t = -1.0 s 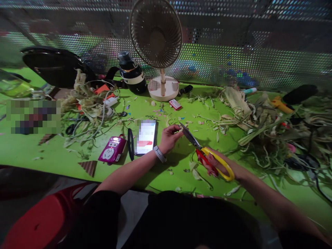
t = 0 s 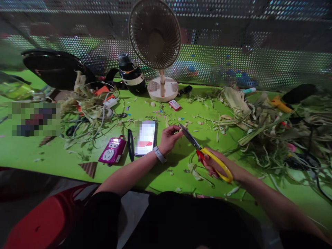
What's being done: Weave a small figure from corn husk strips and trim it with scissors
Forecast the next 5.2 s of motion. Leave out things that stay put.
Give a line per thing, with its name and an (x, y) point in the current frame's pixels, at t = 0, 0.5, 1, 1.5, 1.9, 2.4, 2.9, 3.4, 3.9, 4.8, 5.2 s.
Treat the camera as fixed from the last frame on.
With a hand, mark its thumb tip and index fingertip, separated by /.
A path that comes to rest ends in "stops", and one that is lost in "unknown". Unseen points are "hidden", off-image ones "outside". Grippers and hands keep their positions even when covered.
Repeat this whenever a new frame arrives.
red and yellow handled scissors: (203, 152) (208, 138) (214, 136) (217, 135) (205, 151) (204, 150) (203, 150) (203, 151) (210, 143) (211, 148) (211, 152)
small woven corn husk figure: (181, 129) (182, 125) (183, 127) (182, 126) (181, 126) (180, 126) (182, 128) (182, 129) (181, 127) (190, 135) (191, 138)
left hand: (185, 132)/(180, 131) (183, 128)/(182, 124) (185, 129)/(182, 127) (185, 128)/(182, 126) (183, 128)/(179, 127) (183, 128)/(180, 129) (185, 132)/(180, 131) (186, 132)/(181, 131) (182, 126)/(178, 123) (191, 137)/(190, 135) (193, 138)/(190, 138)
right hand: (202, 156)/(201, 161) (203, 144)/(210, 144) (207, 140)/(213, 142) (213, 139)/(214, 143) (208, 158)/(203, 160) (205, 158)/(200, 157) (205, 158)/(200, 158) (198, 158)/(204, 160) (210, 148)/(217, 147) (196, 134)/(193, 133) (196, 137)/(192, 138)

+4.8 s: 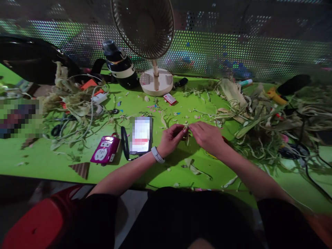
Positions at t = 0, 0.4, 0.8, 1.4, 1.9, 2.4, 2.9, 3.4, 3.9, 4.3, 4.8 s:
red and yellow handled scissors: (208, 143) (208, 147) (208, 147) (208, 147) (208, 147) (208, 147) (208, 147) (206, 139) (207, 137) (207, 135) (204, 136)
small woven corn husk figure: (187, 131) (188, 133) (186, 130) (185, 127) (187, 127) (191, 130) (180, 118) (176, 118) stops
left hand: (188, 132)/(187, 130) (190, 133)/(187, 134) (187, 129)/(183, 126) (186, 129)/(183, 126) (183, 126)/(181, 123) (190, 136)/(190, 132) (182, 123)/(179, 118) (176, 121)/(173, 117) (175, 120)/(173, 119) (174, 117)/(174, 116) (178, 121)/(176, 117)
right hand: (192, 129)/(189, 128) (192, 133)/(188, 133) (195, 130)/(191, 127) (188, 133)/(188, 128) (189, 131)/(187, 121) (193, 128)/(192, 125) (197, 124)/(197, 124) (216, 148)/(214, 140) (211, 143)/(214, 141) (205, 143)/(210, 139) (202, 144)/(207, 140)

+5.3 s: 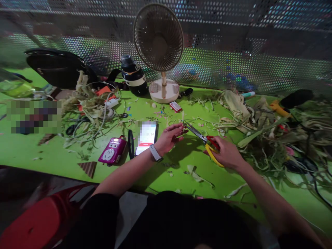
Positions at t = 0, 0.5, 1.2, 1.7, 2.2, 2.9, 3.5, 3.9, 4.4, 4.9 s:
small woven corn husk figure: (184, 125) (185, 127) (186, 130) (185, 130) (185, 129) (191, 137) (192, 137) (192, 134) (208, 92) hidden
broad pale corn husk: (234, 102) (234, 102) (234, 102) (234, 102) (234, 102) (234, 102) (234, 102) (234, 102) (234, 102) (237, 95)
left hand: (183, 128)/(183, 125) (184, 129)/(183, 126) (185, 131)/(184, 128) (185, 130)/(184, 127) (186, 130)/(184, 126) (192, 142)/(192, 125) (192, 137)/(189, 124) (192, 135)/(186, 124) (191, 136)/(190, 132) (192, 136)/(191, 134)
right hand: (205, 149)/(209, 143) (206, 147)/(212, 138) (207, 146)/(214, 139) (207, 146)/(213, 139) (211, 144)/(216, 140) (199, 142)/(198, 144) (190, 143)/(192, 145) (189, 139)/(190, 141) (209, 96)/(208, 101) (245, 101)/(243, 102)

